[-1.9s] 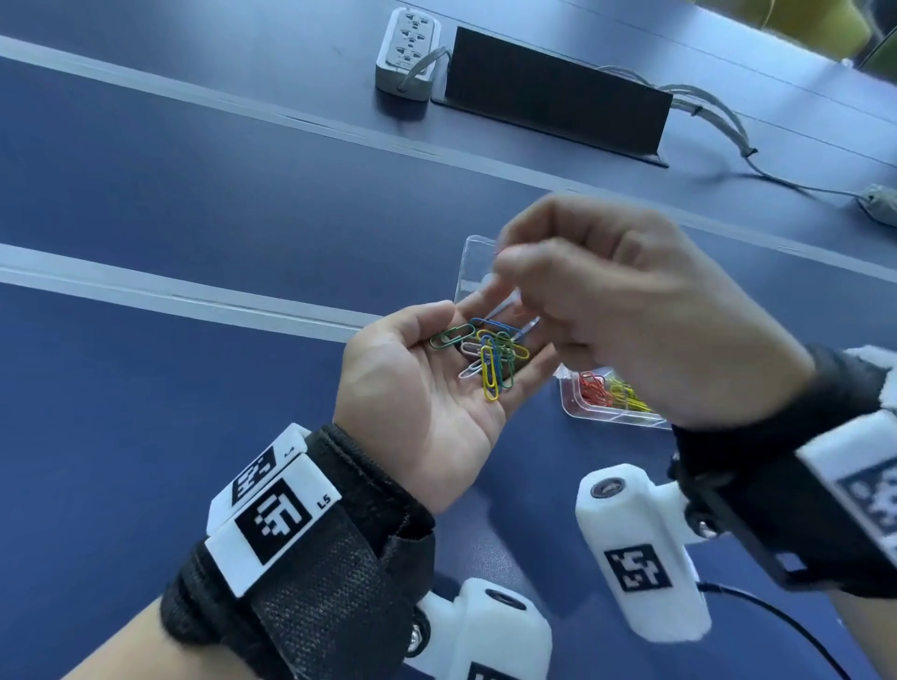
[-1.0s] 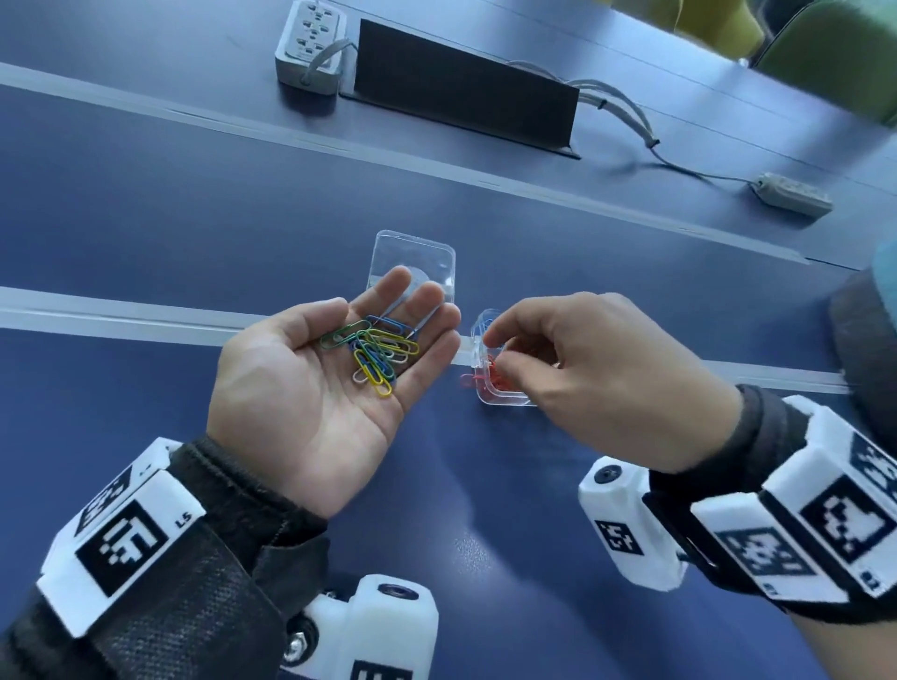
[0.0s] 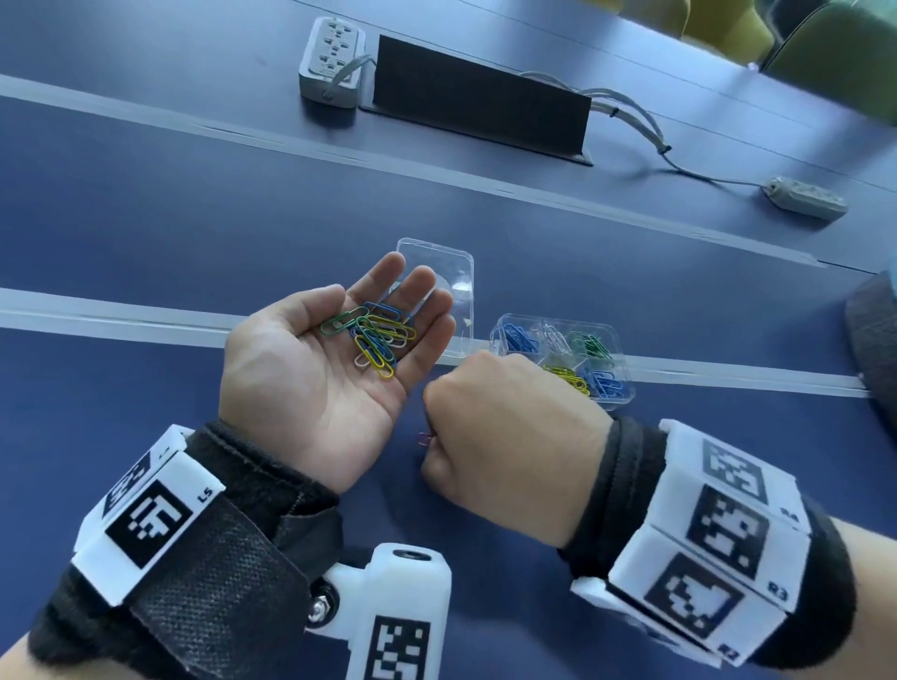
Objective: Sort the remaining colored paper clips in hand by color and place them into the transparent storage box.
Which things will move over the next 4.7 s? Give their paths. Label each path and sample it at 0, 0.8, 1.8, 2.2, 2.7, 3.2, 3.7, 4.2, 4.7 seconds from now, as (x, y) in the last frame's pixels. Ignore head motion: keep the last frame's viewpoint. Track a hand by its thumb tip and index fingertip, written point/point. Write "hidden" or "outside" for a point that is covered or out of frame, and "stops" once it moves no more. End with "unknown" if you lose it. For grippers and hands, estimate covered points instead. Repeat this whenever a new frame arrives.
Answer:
yellow paper clips: (381, 342) (417, 358) (406, 348) (410, 355) (433, 348) (597, 362) hidden hidden hidden
blue paper clips: (376, 331) (414, 342) hidden hidden (413, 343) (414, 347) (422, 349) (415, 360) (401, 366)
green paper clips: (343, 321) (383, 329) (384, 325) (394, 328) (394, 333) (398, 333) (402, 337) (395, 331) (385, 334)
white paper clips: (362, 359) (402, 368) (399, 366) (406, 371) (409, 373) (401, 367) (405, 369) (397, 374) (394, 377)
left hand: (348, 288)/(404, 262) (386, 296)/(458, 266) (387, 303)/(454, 260) (394, 306)/(462, 261) (400, 315)/(465, 267) (381, 305)/(445, 271) (397, 315)/(453, 273) (389, 310)/(457, 273) (382, 308)/(453, 266)
right hand: (412, 430)/(454, 423) (439, 344)/(429, 338) (412, 360)/(390, 349) (414, 369)/(405, 366) (440, 372)/(422, 367) (599, 372)/(581, 376) (563, 362)/(541, 360) (440, 332)/(421, 325) (420, 383)/(388, 374)

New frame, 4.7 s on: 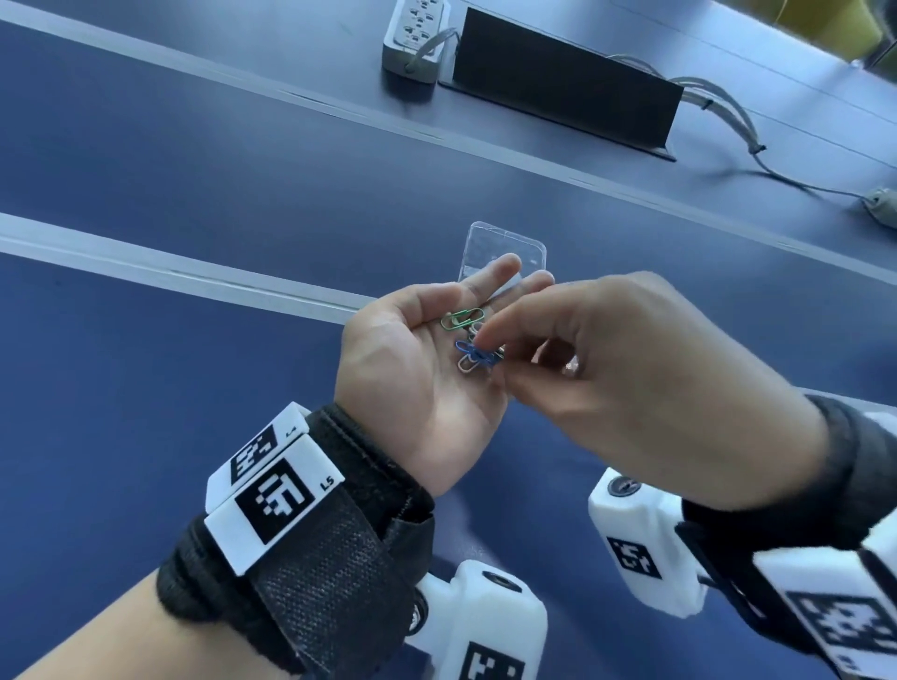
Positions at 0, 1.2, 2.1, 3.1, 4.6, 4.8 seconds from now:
blue paper clips: (478, 353) (678, 391) hidden hidden hidden hidden
green paper clips: (462, 318) (474, 342) (486, 333) (484, 345) hidden hidden
white paper clips: (467, 363) (473, 360) (480, 356) (488, 375) (503, 360) (488, 361)
left hand: (466, 292)/(538, 254) (468, 306)/(521, 281) (470, 294)/(541, 263) (456, 276)/(547, 289) (473, 282)/(561, 283) (456, 276)/(554, 286)
right hand: (497, 373)/(464, 360) (683, 383)/(684, 391) (519, 364)/(506, 356) (511, 359)/(465, 340) (557, 362)/(534, 340) (487, 379)/(456, 349)

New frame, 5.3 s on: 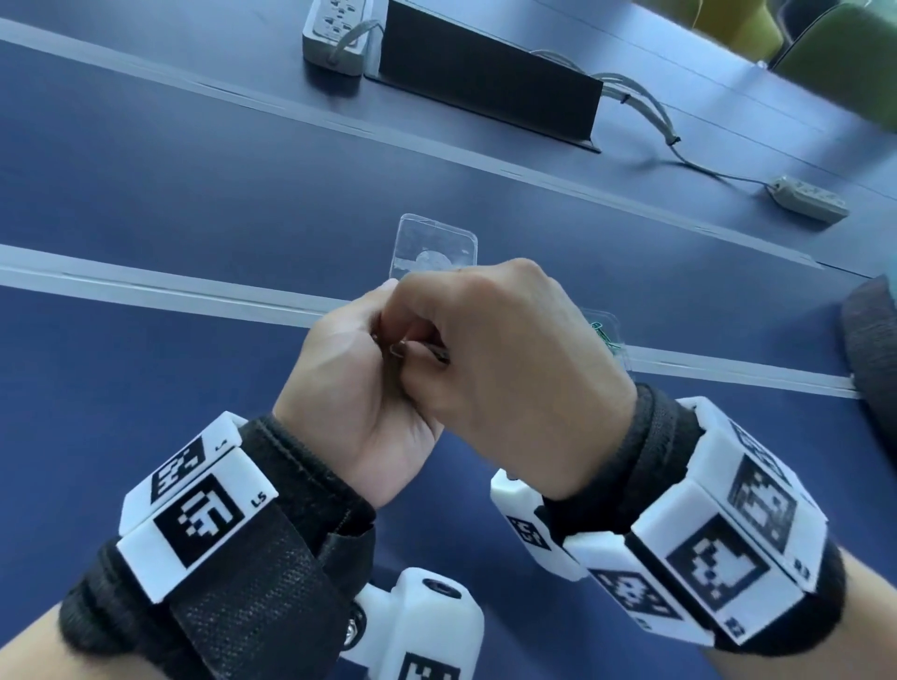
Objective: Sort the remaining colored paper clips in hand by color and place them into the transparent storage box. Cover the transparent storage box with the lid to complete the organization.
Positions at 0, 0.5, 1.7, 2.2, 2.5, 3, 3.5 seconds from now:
transparent box lid: (433, 259) (433, 259) (433, 259) (470, 263) (670, 307) (609, 338) (577, 339)
left hand: (422, 297)/(445, 315) (392, 273)/(455, 273) (479, 208)/(457, 185) (501, 282)/(445, 207) (632, 364)/(711, 205) (509, 404)/(510, 297) (526, 405)/(509, 316)
right hand: (415, 348)/(387, 341) (562, 291)/(549, 282) (633, 346)/(614, 329) (641, 374)/(624, 325) (624, 352)/(649, 208) (617, 376)/(606, 273) (588, 380)/(571, 288)

